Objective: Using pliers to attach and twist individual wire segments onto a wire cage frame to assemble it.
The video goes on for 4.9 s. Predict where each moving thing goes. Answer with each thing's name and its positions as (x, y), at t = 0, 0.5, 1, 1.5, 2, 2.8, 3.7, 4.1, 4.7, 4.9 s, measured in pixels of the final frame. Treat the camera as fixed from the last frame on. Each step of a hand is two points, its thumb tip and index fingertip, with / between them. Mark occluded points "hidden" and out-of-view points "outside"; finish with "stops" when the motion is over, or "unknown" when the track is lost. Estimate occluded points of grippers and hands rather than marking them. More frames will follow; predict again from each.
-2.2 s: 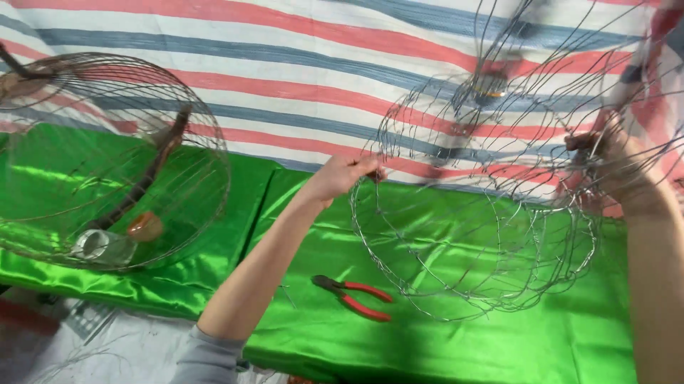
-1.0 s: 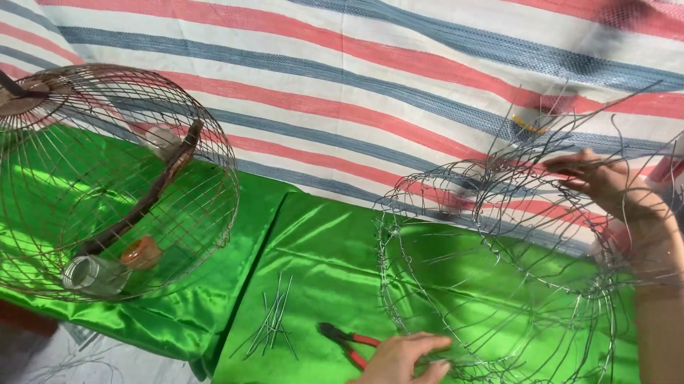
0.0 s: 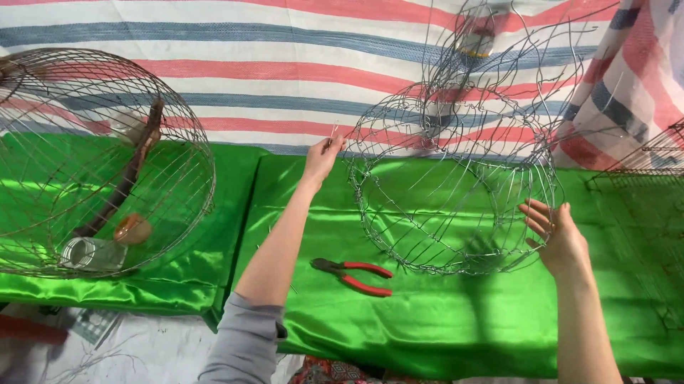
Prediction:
silver wire cage frame: (457, 171) (454, 165) (457, 154) (434, 154) (430, 158) (429, 161) (429, 160) (430, 163) stops
short bent wire segment: (335, 134) (347, 116) (330, 126) (314, 174) (322, 176) (330, 224) (341, 216) (342, 218) (337, 224) (314, 223)
left hand: (342, 137)/(347, 143) (357, 124)/(364, 130) (333, 136)/(345, 151) (319, 180)/(332, 189) (332, 184)/(342, 183) (340, 225)/(337, 221) (344, 217)/(345, 217) (346, 220)/(347, 214) (347, 223)/(343, 220) (334, 223)/(332, 225)
right hand: (570, 203)/(531, 200) (578, 193)/(545, 199) (592, 123)/(549, 143) (537, 101)/(514, 125) (612, 148)/(585, 155) (357, 270)/(377, 241) (363, 247)/(365, 228) (365, 242)/(365, 232) (358, 240)/(363, 225) (358, 238)/(360, 227)

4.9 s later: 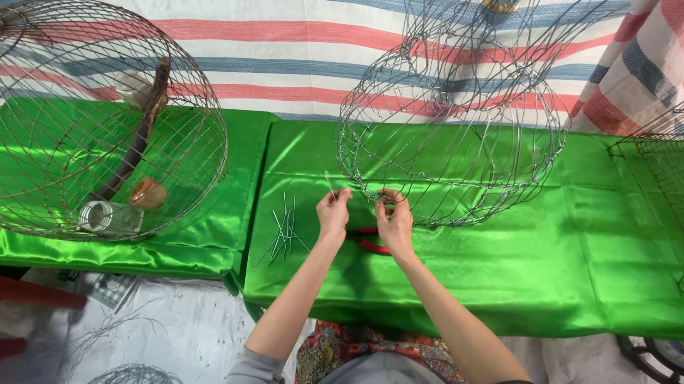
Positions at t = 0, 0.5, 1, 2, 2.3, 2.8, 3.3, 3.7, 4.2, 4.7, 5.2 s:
short bent wire segment: (332, 189) (359, 190) (364, 190) (366, 195) (365, 195) (369, 195) stops
left hand: (353, 189)/(350, 191) (361, 179)/(370, 186) (361, 177)/(375, 184) (359, 179)/(373, 192) stops
right hand: (379, 204)/(380, 192) (377, 201)/(379, 195) (379, 199)/(388, 198) (378, 202)/(388, 204) stops

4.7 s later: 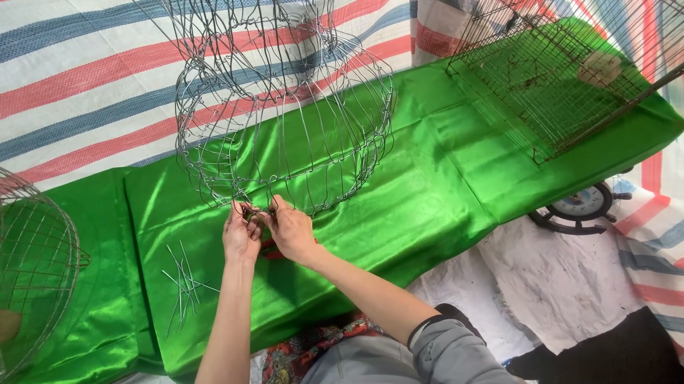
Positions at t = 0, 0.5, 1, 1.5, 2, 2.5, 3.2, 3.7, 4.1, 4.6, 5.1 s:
short bent wire segment: (249, 209) (249, 207) (250, 209) (249, 208) (248, 208) (242, 212) (289, 233) (291, 228) (289, 238) (308, 232) (264, 256)
left hand: (232, 202)/(248, 205) (231, 200)/(250, 203) (232, 202)/(248, 206) (231, 200)/(247, 205) (233, 202)/(249, 205) (233, 212)/(244, 208) (280, 255)/(291, 248) (283, 255)/(292, 246) (276, 255)/(284, 246) (240, 259)/(230, 241) (237, 248)/(229, 247)
right hand: (261, 216)/(273, 215) (259, 215)/(272, 211) (261, 214)/(274, 213) (260, 213)/(272, 211) (262, 214)/(273, 210) (266, 232)/(277, 192) (292, 222)/(282, 219) (289, 226)/(275, 225) (300, 231)/(295, 230) (318, 232)/(314, 235) (285, 244)/(281, 249)

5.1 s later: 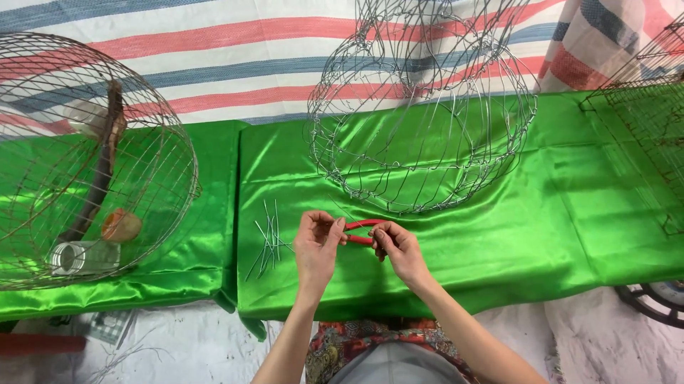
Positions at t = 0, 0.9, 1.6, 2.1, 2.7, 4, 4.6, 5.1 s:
silver wire cage frame: (422, 109) (422, 109) (422, 109) (422, 109) (424, 100) stops
short bent wire segment: (359, 237) (361, 204) (358, 210) (359, 238) (366, 220) (369, 222) (360, 224) (360, 225)
left hand: (343, 221)/(335, 218) (360, 207)/(362, 207) (359, 210)/(361, 207) (350, 208)/(349, 204) (357, 196)/(358, 194) (363, 192)/(364, 188) (357, 189)/(364, 188) (365, 188)/(365, 185)
right hand: (377, 231)/(372, 235) (399, 230)/(397, 219) (400, 229)/(400, 222) (395, 227)/(396, 213) (386, 215)/(387, 193) (388, 206)/(389, 182) (397, 222)/(398, 200) (372, 252)/(372, 221)

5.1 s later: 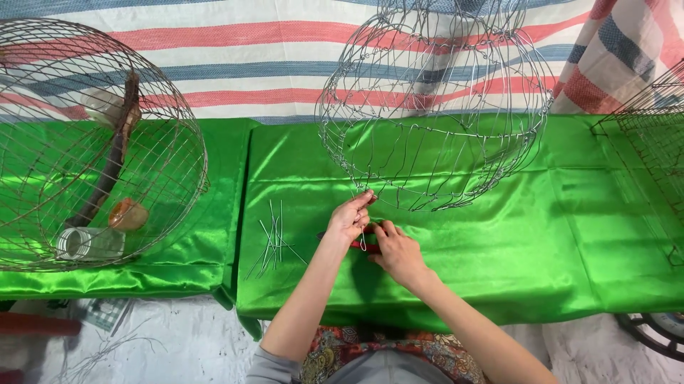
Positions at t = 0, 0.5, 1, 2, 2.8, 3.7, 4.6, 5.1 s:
silver wire cage frame: (436, 107) (436, 104) (437, 100) (439, 99) (437, 93) stops
red-handled pliers: (366, 239) (370, 247) (409, 226) (401, 215) (401, 211) stops
left hand: (371, 194)/(371, 191) (371, 194)/(370, 193) (373, 190)/(373, 187) (375, 188)/(374, 185) (378, 183)/(377, 181) stops
right hand: (374, 258)/(376, 228) (387, 262)/(389, 251) (419, 252)/(421, 230) (404, 243)/(422, 217) (399, 241)/(417, 216) (401, 239)/(417, 216) (405, 227)/(417, 212) (411, 224)/(420, 207)

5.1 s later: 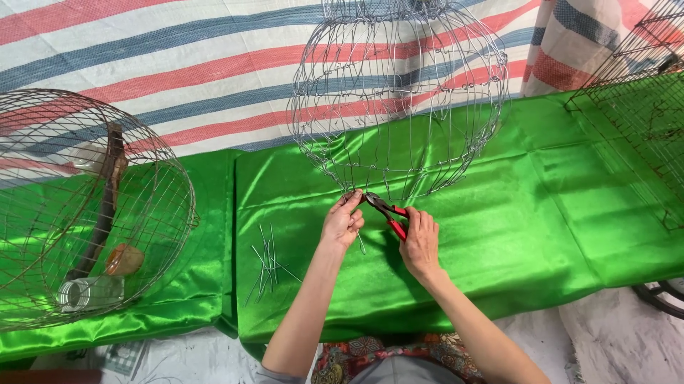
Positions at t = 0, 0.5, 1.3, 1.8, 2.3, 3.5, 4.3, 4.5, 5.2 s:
silver wire cage frame: (399, 100) (400, 101) (399, 100) (398, 101) (399, 101) (399, 101) (397, 99) (399, 102) (406, 115)
red-handled pliers: (389, 214) (389, 215) (388, 216) (388, 216) (388, 216) (389, 215) (396, 236) (394, 248) (415, 256)
left hand: (360, 192)/(359, 192) (361, 194)/(359, 193) (360, 194)/(358, 193) (360, 194)/(359, 194) (359, 195)/(359, 193) (362, 195)/(361, 194) (358, 191)/(357, 190) (361, 197)/(360, 196) (371, 212)/(365, 211)
right hand: (402, 229)/(407, 210) (407, 235)/(407, 211) (403, 247)/(403, 210) (404, 243)/(402, 211) (406, 243)/(402, 211) (411, 238)/(405, 210) (411, 258)/(410, 227) (404, 270)/(407, 239) (371, 224)/(372, 214)

